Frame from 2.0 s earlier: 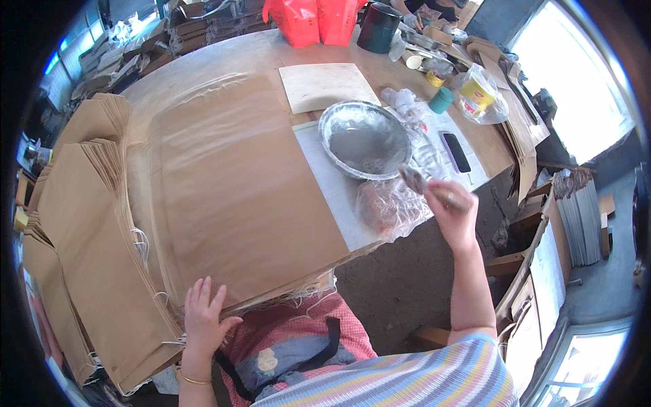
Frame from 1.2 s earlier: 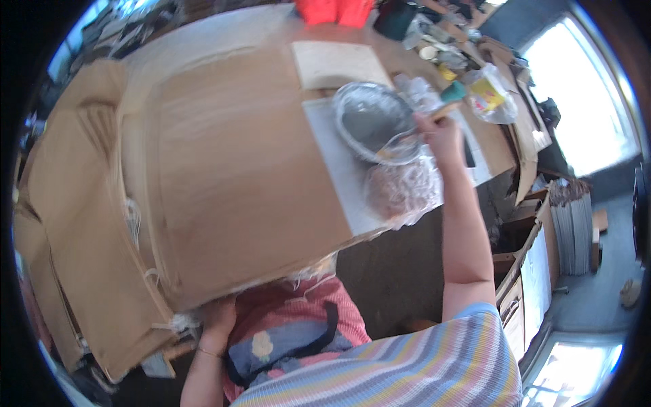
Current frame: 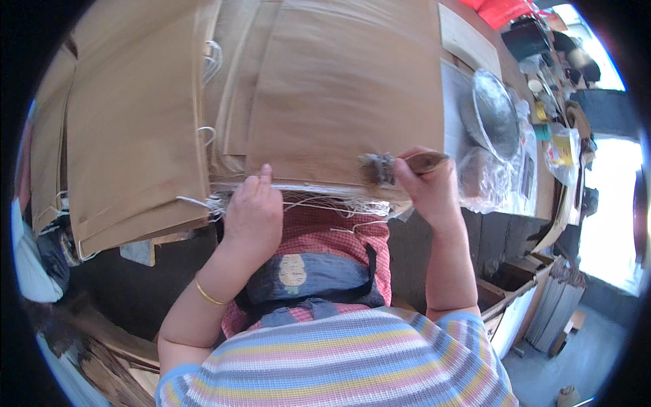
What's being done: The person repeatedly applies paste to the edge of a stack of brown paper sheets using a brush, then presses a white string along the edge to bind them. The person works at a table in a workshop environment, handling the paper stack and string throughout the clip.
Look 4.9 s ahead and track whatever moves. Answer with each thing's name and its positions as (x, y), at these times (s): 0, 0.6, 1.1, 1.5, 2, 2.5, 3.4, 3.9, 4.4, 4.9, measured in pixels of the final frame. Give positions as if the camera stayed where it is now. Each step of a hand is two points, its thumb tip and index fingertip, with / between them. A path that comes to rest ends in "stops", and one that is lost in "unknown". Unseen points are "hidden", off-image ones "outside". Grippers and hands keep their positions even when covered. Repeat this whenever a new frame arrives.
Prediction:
wooden-handled paste brush: (402, 166) (515, 191) (498, 199) stops
brown paper bag: (348, 92) (348, 92) (348, 92) (348, 92) (348, 92) (348, 92) (347, 98) (352, 77) (356, 68) (359, 75)
white string: (317, 198) (325, 208) (335, 264) (360, 160) (356, 162) (359, 160) (364, 162) hidden hidden hidden
left hand: (270, 207)/(269, 198) (268, 213)/(268, 211) (283, 266)/(287, 259) (267, 150)/(265, 148) (269, 156)/(269, 143) (272, 157)/(273, 155) (274, 165)/(287, 154) (272, 161)/(271, 147) (306, 175)/(310, 144) (289, 181)/(249, 131)
right hand: (396, 162)/(398, 165) (507, 198)/(510, 188) (372, 269)/(366, 263) (430, 176)/(429, 173) (420, 178)/(434, 171) (425, 176)/(428, 173) (422, 182)/(433, 171) (411, 166)/(413, 168) (422, 178)/(427, 165) (411, 180)/(440, 164)

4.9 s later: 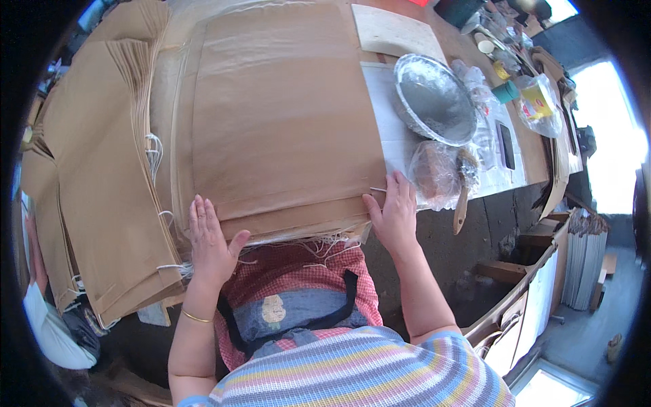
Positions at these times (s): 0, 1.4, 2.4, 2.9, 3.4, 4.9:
wooden-handled paste brush: (465, 190) (465, 190) (467, 190) (456, 107) (466, 108) (385, 176)
brown paper bag: (283, 117) (88, 183) (104, 186) stops
white string: hidden hidden hidden hidden (280, 260) (278, 246)
left hand: (249, 235)/(204, 201) (92, 305)/(87, 304) (244, 310)/(234, 304) (250, 247)/(252, 232) (256, 283)/(256, 281) (231, 269)/(228, 270)
right hand: (365, 199)/(391, 172) (209, 234)/(199, 222) (474, 202)/(464, 181) (449, 106)/(451, 111) (461, 104)/(467, 118) (389, 174)/(388, 166)

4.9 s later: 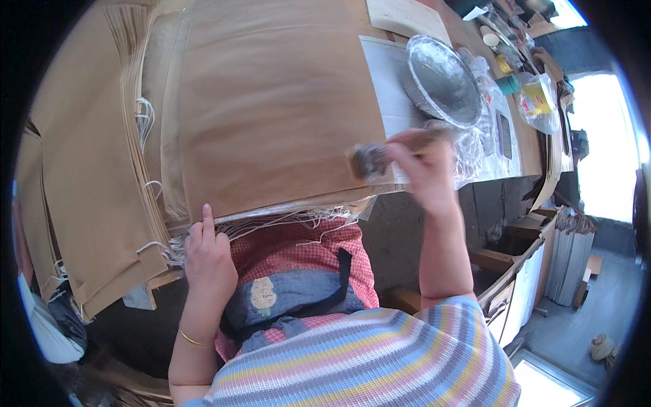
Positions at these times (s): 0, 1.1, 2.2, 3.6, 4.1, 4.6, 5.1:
wooden-handled paste brush: (397, 151) (464, 172) stops
brown paper bag: (273, 107) (273, 107) (273, 107) (275, 95) (273, 92) (272, 88) (299, 99)
white string: (275, 222) (300, 177) (299, 174) (289, 179) hidden hidden hidden
left hand: (222, 246)/(220, 247) (198, 196)/(195, 195) (204, 209)/(214, 192) (224, 224)/(221, 198) (236, 192)/(220, 171) (246, 208)/(196, 174) (228, 226)/(224, 224)
right hand: (401, 150)/(400, 142) (385, 165)/(384, 161) (373, 168)/(385, 159) (363, 175)/(361, 166) (330, 173)/(340, 137) (368, 153)/(386, 147) (404, 183)/(403, 176)

